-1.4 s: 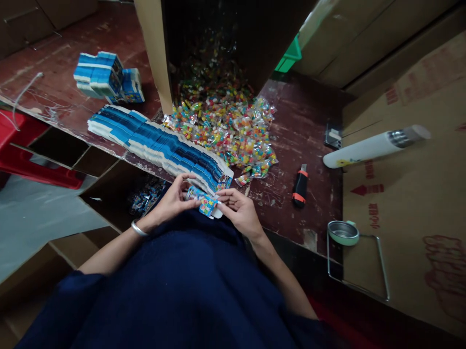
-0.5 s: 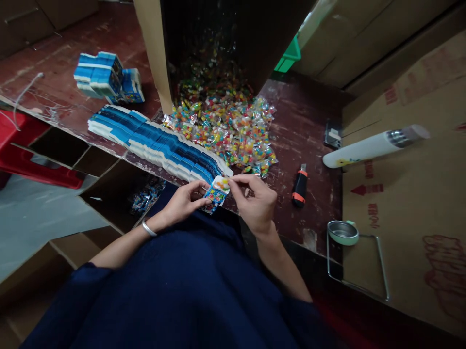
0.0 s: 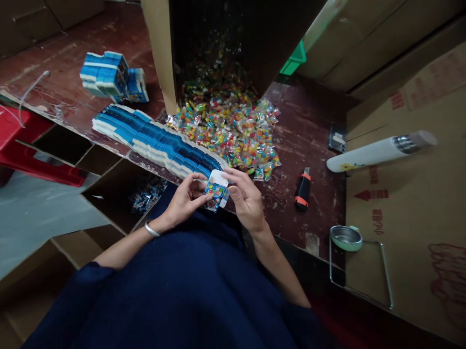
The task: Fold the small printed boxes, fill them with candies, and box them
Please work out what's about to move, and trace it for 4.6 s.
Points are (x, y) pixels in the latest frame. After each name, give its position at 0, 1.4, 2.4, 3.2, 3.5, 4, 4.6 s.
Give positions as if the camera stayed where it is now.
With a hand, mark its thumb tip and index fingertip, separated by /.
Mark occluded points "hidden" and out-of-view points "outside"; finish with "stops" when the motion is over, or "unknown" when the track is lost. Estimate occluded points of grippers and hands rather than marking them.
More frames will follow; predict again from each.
small blue printed box: (216, 194) (211, 204) hidden hidden hidden hidden hidden
small blue printed box: hidden hidden (224, 186) (212, 193) (213, 192) (210, 197) (211, 199)
left hand: (214, 197)/(208, 182) (212, 205)/(215, 186) (215, 183)/(216, 193) (216, 196)/(215, 192) (212, 193)/(205, 172) (212, 197)/(203, 182) (208, 201)/(210, 180)
right hand: (223, 187)/(220, 180) (215, 186)/(218, 193) (234, 208)/(227, 205) (217, 196)/(221, 193) (220, 187)/(222, 178) (219, 185)/(221, 182) (212, 184)/(217, 186)

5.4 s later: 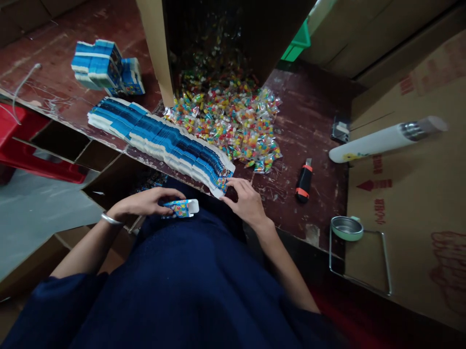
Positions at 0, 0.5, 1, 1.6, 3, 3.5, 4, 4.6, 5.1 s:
small blue printed box: (178, 208) (207, 197) (223, 191) (219, 190) (211, 191) hidden hidden hidden hidden
small blue printed box: (224, 181) (224, 181) (224, 181) (224, 181) (224, 181) (224, 181) (216, 178) (212, 190) (214, 192)
clear packet of colorful candies: hidden (259, 168) (237, 189) hidden hidden hidden hidden hidden hidden
left hand: (174, 215)/(185, 202) (207, 196)/(203, 194) (217, 196)/(221, 187) (218, 194)/(219, 178) (209, 192)/(207, 178) (181, 187)/(180, 175) (215, 178)/(221, 175) (218, 194)/(218, 190) (215, 196)/(213, 176)
right hand: (221, 199)/(223, 186) (263, 167)/(264, 170) (245, 184)/(238, 189) (234, 180)/(224, 174) (218, 197)/(219, 178) (219, 198)/(219, 187) (217, 208)/(215, 197) (219, 190)/(224, 183) (220, 183)/(220, 175)

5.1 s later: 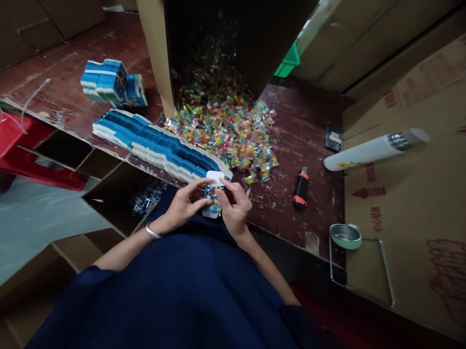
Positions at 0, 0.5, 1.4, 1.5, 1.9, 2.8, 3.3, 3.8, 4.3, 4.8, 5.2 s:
small blue printed box: (213, 199) (210, 203) (200, 215) (189, 215) (192, 206) (221, 199) (218, 202) (212, 198) (197, 204) hidden hidden
small blue printed box: hidden hidden (222, 187) (222, 187) (222, 187) (222, 187) (222, 187) (222, 187) (222, 187) (224, 185) (212, 188)
clear packet of colorful candies: (250, 179) (250, 179) (250, 180) (250, 180) (252, 182) (223, 187) hidden hidden hidden hidden hidden
left hand: (214, 202)/(212, 183) (213, 201)/(204, 187) (201, 211)/(195, 198) (191, 215)/(193, 198) (195, 211)/(196, 205) (220, 205)/(220, 192) (221, 202)/(217, 190) (214, 202)/(206, 185) (193, 202)/(194, 191) (195, 192)/(193, 194) (212, 191)/(218, 184)
right hand: (218, 190)/(218, 182) (214, 188)/(219, 190) (240, 186)/(238, 180) (249, 182)/(247, 176) (248, 182)/(252, 185) (226, 183)/(229, 187) (220, 191)/(222, 193) (214, 187)/(219, 188) (217, 197)/(217, 188) (232, 201)/(227, 201) (216, 216)/(218, 197)

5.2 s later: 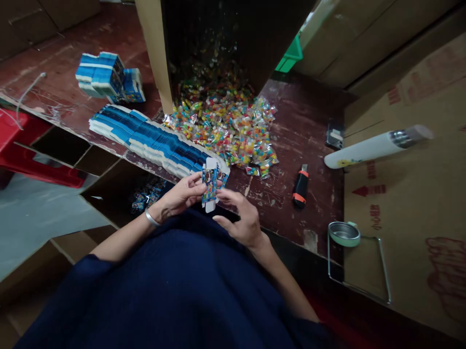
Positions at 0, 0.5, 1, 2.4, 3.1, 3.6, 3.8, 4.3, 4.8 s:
small blue printed box: (210, 185) (210, 193) (210, 196) (201, 210) (209, 199) (217, 190) (215, 192) (213, 199) (209, 196)
clear packet of colorful candies: hidden hidden hidden hidden (250, 174) (224, 185) (220, 185) hidden hidden
left hand: (210, 188)/(217, 181) (211, 198)/(213, 196) (213, 201)/(210, 184) (202, 205)/(195, 194) (207, 202)/(207, 194) (211, 196)/(214, 188) (211, 196)/(215, 188) (215, 197)/(214, 186) (211, 196)/(206, 179)
right hand: (214, 213)/(216, 194) (216, 197)/(225, 188) (217, 188)/(215, 183) (229, 185)/(229, 180) (257, 171)/(257, 173) (233, 183)/(230, 186) (226, 184)/(220, 186) (219, 190)/(217, 187) (211, 186)/(216, 185)

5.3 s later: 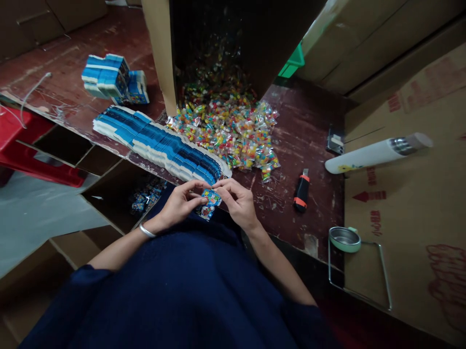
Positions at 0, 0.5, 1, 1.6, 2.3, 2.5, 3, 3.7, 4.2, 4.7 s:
small blue printed box: (226, 185) (226, 185) (215, 188) (198, 198) (183, 204) (177, 205) (197, 198) (217, 209) (200, 212) (227, 198)
clear packet of colorful candies: (267, 174) (267, 174) (267, 174) (267, 174) (267, 174) (267, 174) (267, 174) (267, 174) (264, 173) (229, 190)
left hand: (211, 199)/(211, 189) (170, 187)/(169, 176) (214, 186)/(219, 183) (214, 202)/(216, 199) (202, 198)/(204, 189) (198, 196)/(194, 184) (208, 201)/(206, 183) (215, 205)/(208, 195) (193, 217)/(199, 212) (226, 205)/(225, 197)
right hand: (218, 189)/(216, 196) (219, 202)/(219, 195) (216, 216)/(215, 203) (216, 201)/(228, 189) (203, 186)/(209, 187) (198, 187)/(207, 184) (213, 186)/(216, 188) (242, 193)/(233, 188) (259, 175)/(263, 172) (231, 184)/(234, 190)

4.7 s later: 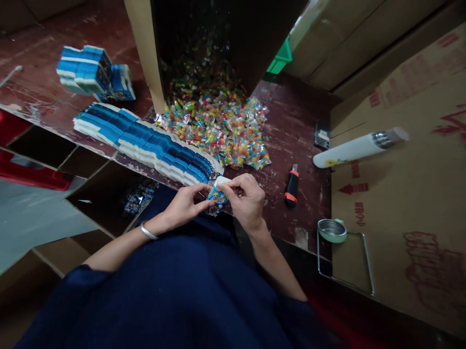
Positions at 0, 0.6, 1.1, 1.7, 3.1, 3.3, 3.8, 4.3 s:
small blue printed box: (217, 198) (210, 195) (209, 200) (205, 204) hidden hidden hidden hidden
small blue printed box: (215, 179) (215, 179) (215, 179) (215, 179) (201, 194) (203, 192) (203, 201) (200, 198)
left hand: (217, 204)/(216, 196) (213, 198)/(210, 183) (213, 200)/(202, 184) (206, 201)/(206, 190) (204, 198)/(206, 197) (205, 192)/(202, 185) (206, 201)/(203, 188) (201, 203)/(197, 183)
right hand: (221, 183)/(224, 189) (218, 189)/(217, 180) (212, 188)/(217, 188) (214, 189)/(212, 194) (208, 200)/(217, 189) (208, 192)/(214, 182) (211, 188)/(212, 189) (205, 187)/(210, 187)

